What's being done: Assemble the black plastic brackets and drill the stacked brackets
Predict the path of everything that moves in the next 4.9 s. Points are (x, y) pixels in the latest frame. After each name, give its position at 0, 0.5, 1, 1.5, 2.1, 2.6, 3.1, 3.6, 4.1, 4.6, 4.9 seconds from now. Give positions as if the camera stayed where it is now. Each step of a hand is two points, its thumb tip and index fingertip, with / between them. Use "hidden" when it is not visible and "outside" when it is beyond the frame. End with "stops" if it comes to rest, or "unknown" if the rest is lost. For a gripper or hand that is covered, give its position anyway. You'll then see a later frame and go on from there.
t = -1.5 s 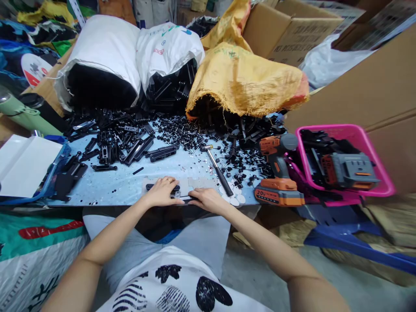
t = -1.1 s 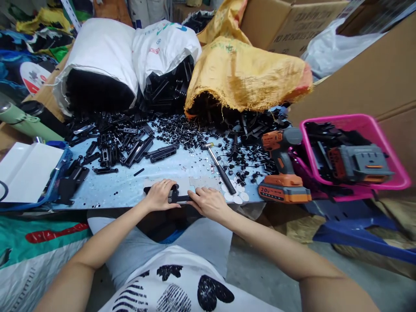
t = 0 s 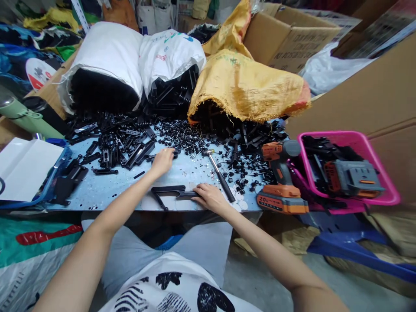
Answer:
black plastic channel bracket: (168, 189) (168, 189) (168, 189) (169, 190) (167, 191) (170, 191) (170, 191) (180, 251) (173, 186) (163, 169) (163, 169)
long black plastic arm: (194, 196) (192, 200) (192, 200) (192, 200) (192, 200) (192, 200) (188, 200) (197, 264) (180, 188) hidden hidden
left hand: (172, 158)/(174, 152) (163, 144)/(163, 143) (147, 188)/(146, 189) (148, 188)/(150, 188) (158, 200)/(150, 197) (163, 201)/(159, 203) (174, 199)/(173, 186) (163, 240)/(173, 240) (180, 196)/(179, 181) (143, 157)/(143, 150) (129, 148)/(127, 146)
right hand: (192, 199)/(193, 192) (189, 156)/(188, 153) (190, 180)/(189, 178) (184, 190)/(182, 190) (159, 198)/(153, 188) (157, 201)/(152, 189) (187, 202)/(194, 190) (206, 248)/(199, 244) (178, 154)/(176, 150) (162, 121)/(158, 120) (159, 122)/(157, 120)

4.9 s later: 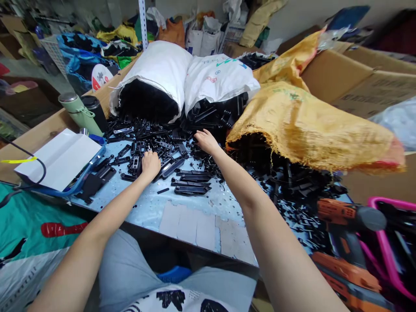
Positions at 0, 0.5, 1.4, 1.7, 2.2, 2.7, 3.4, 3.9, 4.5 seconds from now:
black plastic channel bracket: hidden (204, 227) (206, 228) (207, 231) (206, 233) (202, 226) (192, 221) (183, 217) (179, 220)
short black plastic link: hidden (171, 195) (189, 225) (192, 226) (203, 239) hidden hidden hidden hidden
left hand: (159, 160)/(157, 157) (176, 195)/(174, 189) (192, 225)/(195, 211) (192, 225)/(197, 212) (198, 238)/(207, 224) (188, 224)/(188, 209) (186, 226)/(188, 211) (189, 224)/(195, 217) (202, 244)/(200, 227)
right hand: (196, 140)/(193, 137) (198, 211)/(191, 207) (205, 227)/(198, 207) (207, 237)/(202, 213) (202, 246)/(203, 218) (215, 219)/(210, 204) (264, 187)/(270, 183) unknown

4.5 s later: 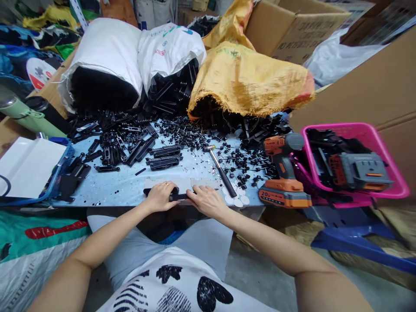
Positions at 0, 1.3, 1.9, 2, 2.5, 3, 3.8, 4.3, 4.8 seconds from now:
black plastic channel bracket: (161, 191) (171, 188) (169, 188) (169, 187) (169, 188) (172, 188) (188, 269) (178, 191) (166, 164)
long black plastic arm: (190, 196) (197, 194) (197, 194) (197, 194) (197, 194) (197, 194) (209, 276) (187, 193) hidden
left hand: (179, 201)/(176, 188) (165, 148)/(162, 145) (154, 180)/(152, 183) (155, 182)/(153, 185) (160, 191)/(155, 185) (165, 199)/(161, 200) (176, 264)/(185, 252) (185, 203)/(183, 184) (168, 164)/(167, 155)
right hand: (187, 198)/(190, 193) (192, 160)/(192, 160) (185, 187)/(182, 188) (184, 188)/(182, 188) (161, 195)/(155, 185) (159, 193)/(154, 184) (204, 258)/(195, 253) (165, 170)/(163, 154) (162, 121)/(164, 115)

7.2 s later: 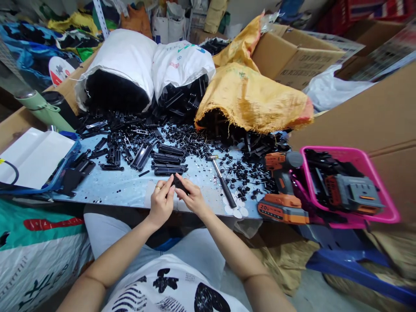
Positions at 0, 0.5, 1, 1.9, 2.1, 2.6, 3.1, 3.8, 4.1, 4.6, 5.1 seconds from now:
black plastic channel bracket: (182, 186) (176, 193) (166, 193) (166, 194) (165, 193) (163, 195) (173, 193) stops
short black plastic link: (173, 184) hidden hidden hidden hidden hidden (162, 203) stops
long black plastic arm: hidden hidden hidden (194, 190) (192, 208) (190, 203) (194, 201) (199, 200) stops
left hand: (171, 188)/(174, 175) (169, 196)/(173, 183) (170, 194)/(179, 189) (177, 190)/(180, 180) (177, 198)/(181, 191) (181, 207)/(179, 194) (184, 181)/(183, 170) (174, 143)/(172, 143) (156, 180)/(154, 183) (161, 188)/(157, 191) (163, 189)/(159, 186)
right hand: (177, 190)/(175, 173) (220, 149)/(225, 141) (238, 148)/(242, 146) (198, 192)/(196, 188) (192, 212)/(194, 206) (186, 205)/(191, 201) (190, 200)/(194, 195) (205, 156)/(201, 155) (201, 157)/(199, 156) (190, 181)/(189, 179) (190, 191)/(188, 191)

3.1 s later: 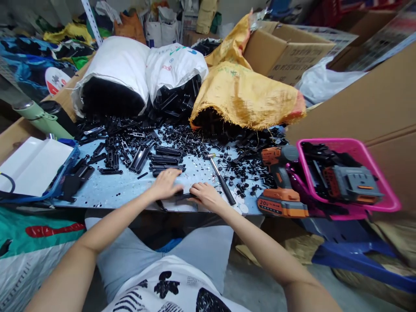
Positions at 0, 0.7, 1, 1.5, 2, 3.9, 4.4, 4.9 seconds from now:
black plastic channel bracket: (170, 193) (170, 193) (170, 193) (171, 194) (172, 194) (165, 182) stops
black plastic channel bracket: hidden hidden hidden hidden hidden hidden (173, 159) (175, 194)
left hand: (181, 181)/(180, 170) (170, 144)/(168, 144) (153, 181)/(152, 184) (159, 189)/(156, 192) (161, 190)/(157, 187) (130, 149)/(124, 148) unknown
right hand: (188, 199)/(193, 194) (202, 155)/(199, 154) (198, 156)/(196, 156) (187, 180)/(186, 178) (188, 190)/(186, 191) (152, 140)/(153, 132) (183, 168)/(182, 162) (174, 199)/(173, 188)

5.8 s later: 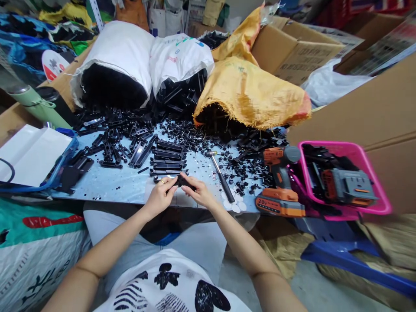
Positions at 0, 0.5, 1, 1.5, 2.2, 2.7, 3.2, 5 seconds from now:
black plastic channel bracket: (186, 183) (178, 184) (181, 193) (173, 191) (171, 191) (170, 193) (181, 193) (182, 192)
short black plastic link: (173, 184) (170, 183) hidden hidden hidden hidden (172, 202) hidden
long black plastic arm: hidden hidden hidden (206, 179) (195, 201) (196, 199) (199, 203) (193, 203)
left hand: (176, 187)/(180, 178) (171, 187)/(169, 177) (175, 194)/(186, 188) (187, 182)/(193, 172) (191, 204)/(187, 190) (192, 206)/(188, 192) (200, 150)/(201, 150) (186, 206)/(189, 191)
right hand: (182, 188)/(178, 175) (182, 182)/(179, 170) (217, 134)/(220, 127) (220, 175)/(213, 165) (195, 205)/(197, 200) (197, 201)/(200, 197) (202, 201)/(203, 196) (194, 193)/(191, 194)

